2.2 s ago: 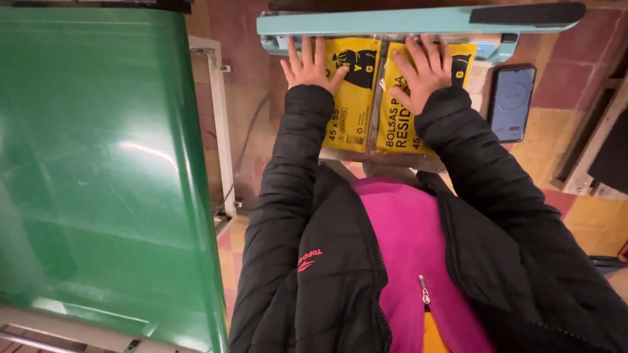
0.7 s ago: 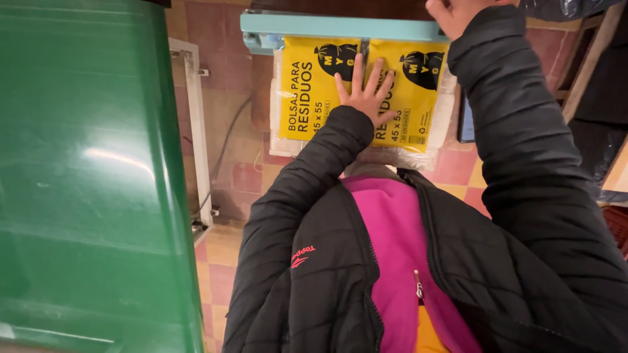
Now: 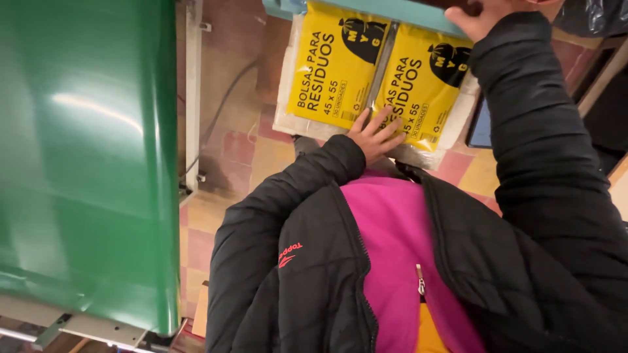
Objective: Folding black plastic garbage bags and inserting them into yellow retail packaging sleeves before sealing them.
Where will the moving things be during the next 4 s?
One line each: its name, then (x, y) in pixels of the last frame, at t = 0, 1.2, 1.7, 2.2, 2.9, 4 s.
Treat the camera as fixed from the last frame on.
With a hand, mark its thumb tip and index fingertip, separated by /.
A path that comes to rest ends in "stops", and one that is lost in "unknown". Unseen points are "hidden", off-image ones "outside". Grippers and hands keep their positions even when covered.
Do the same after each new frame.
yellow garbage bag pack: (339, 69) (342, 69) (343, 65) (347, 64) (335, 114) hidden
yellow garbage bag pack: (422, 88) (417, 87) (417, 87) (427, 88) (442, 112) hidden
light blue heat sealer: (407, 12) hidden (437, 6) outside stops
bundle of black garbage bags: hidden (64, 124) (64, 124) (64, 124) (64, 124) (47, 149)
left hand: (388, 150)/(405, 131) (328, 98)/(300, 74) (332, 76)/(290, 50) (328, 64)/(315, 57) (306, 124)/(322, 106) (170, 165)/(152, 154)

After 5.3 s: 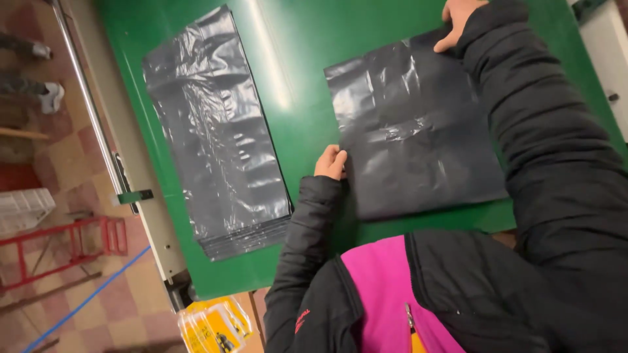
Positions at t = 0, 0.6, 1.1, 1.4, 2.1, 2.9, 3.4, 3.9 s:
bundle of black garbage bags: (412, 132) (421, 157) (423, 172) (445, 189) (438, 177) (439, 184) stops
bundle of black garbage bags: (216, 132) (216, 132) (216, 132) (216, 132) (230, 174) (228, 143) (259, 166) (283, 144)
left hand: (346, 151)/(344, 152) (348, 135)/(346, 137) (376, 211)/(373, 203) (425, 227)/(424, 219) (297, 161)/(273, 149) (251, 258)/(223, 235) (204, 200)/(196, 196) (200, 177)/(200, 185)
right hand: (438, 41)/(450, 15) (478, 186)/(468, 174) (412, 223)/(405, 192) (429, 237)/(417, 221) (438, 191)/(437, 183) (293, 192)/(303, 188) (308, 149)/(327, 167) (282, 79)/(287, 65)

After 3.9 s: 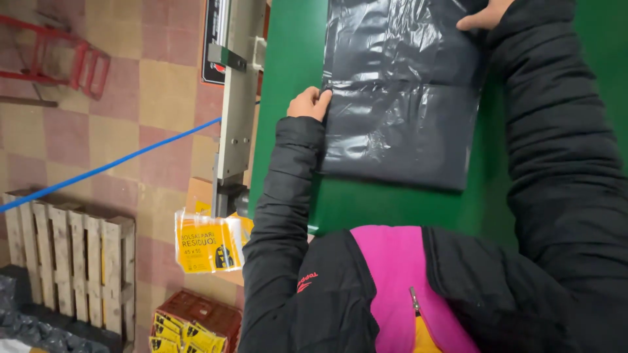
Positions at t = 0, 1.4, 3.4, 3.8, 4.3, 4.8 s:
bundle of black garbage bags: (402, 98) (398, 123) (433, 156) (445, 170) (461, 206) (398, 200)
yellow packaging sleeve: hidden hidden (209, 245) (195, 229) (377, 151) (384, 168)
left hand: (331, 93)/(319, 100) (349, 183)/(347, 142) (236, 247)/(235, 245) (227, 231)/(229, 224) (396, 189)/(389, 182) (417, 202)/(416, 187)
right hand: (461, 24)/(473, 9) (423, 162)/(451, 129) (410, 200)/(397, 181) (441, 206)/(435, 185) (492, 243)/(488, 220) (418, 234)/(424, 214)

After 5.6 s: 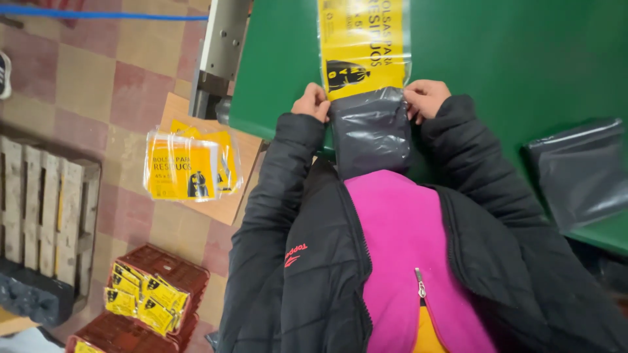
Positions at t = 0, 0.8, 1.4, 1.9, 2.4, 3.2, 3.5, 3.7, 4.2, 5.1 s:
bundle of black garbage bags: (584, 175) (584, 175) hidden hidden hidden (543, 168) (498, 162) (491, 161) (453, 161) (458, 158)
bundle of black garbage bags: (371, 132) (395, 149) hidden hidden hidden hidden hidden hidden hidden hidden
yellow packaging sleeve: (365, 49) (365, 115) (356, 88) (350, 72) stops
yellow packaging sleeve: (182, 169) (182, 169) (182, 169) (182, 156) (201, 88) (520, 65) (518, 60) (513, 60) (529, 61) (481, 53)
left hand: (328, 100)/(321, 100) (336, 150)/(330, 147) (227, 149)/(224, 148) (213, 163)/(211, 162) (254, 112)/(249, 99) (509, 113)/(503, 107) (516, 108)/(515, 104) (518, 110)/(516, 98) (532, 116)/(545, 106) (509, 117)/(513, 110)
right hand: (405, 93)/(403, 97) (442, 124)/(441, 140) unknown

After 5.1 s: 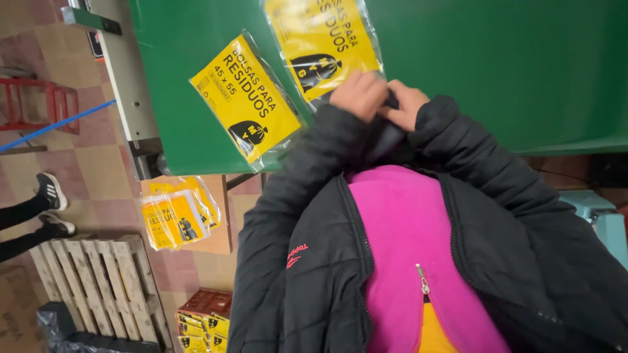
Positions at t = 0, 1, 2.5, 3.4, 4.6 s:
bundle of black garbage bags: (383, 132) (359, 109) hidden hidden hidden
yellow packaging sleeve: (245, 100) (245, 100) hidden hidden (526, 319)
yellow packaging sleeve: (324, 47) (327, 102) (208, 118) (515, 329) (540, 270)
left hand: (374, 90)/(372, 84) (305, 140)/(302, 131) (261, 127)/(233, 82) (512, 298)/(517, 292) (584, 237)/(575, 227)
right hand: (380, 109)/(387, 86) (400, 73)/(407, 90) (271, 130)/(275, 127) (530, 351)/(540, 341) (561, 348)/(559, 349)

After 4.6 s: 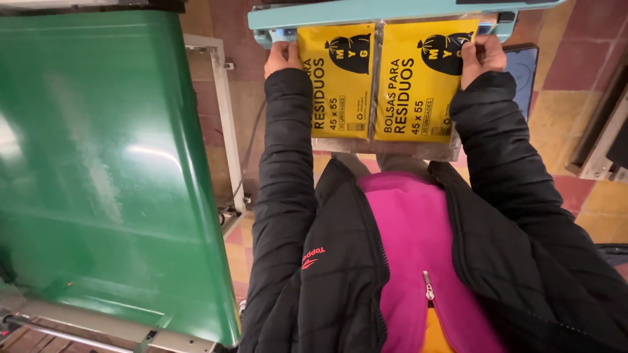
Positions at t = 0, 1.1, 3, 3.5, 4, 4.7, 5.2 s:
light blue heat sealer: (402, 10) hidden hidden (391, 9) (381, 18) stops
yellow packaging sleeve: (424, 80) (425, 75) (420, 78) (420, 78) (420, 78) (402, 109) (359, 65)
yellow packaging sleeve: (337, 82) (336, 75) (338, 75) (342, 77) (337, 79) (304, 117) hidden
left hand: (294, 42)/(289, 46) (437, 100)/(434, 50) (319, 82)/(289, 69) (330, 79)/(296, 72) (317, 79)/(296, 71) (293, 148)/(289, 128) (302, 131)/(264, 114)

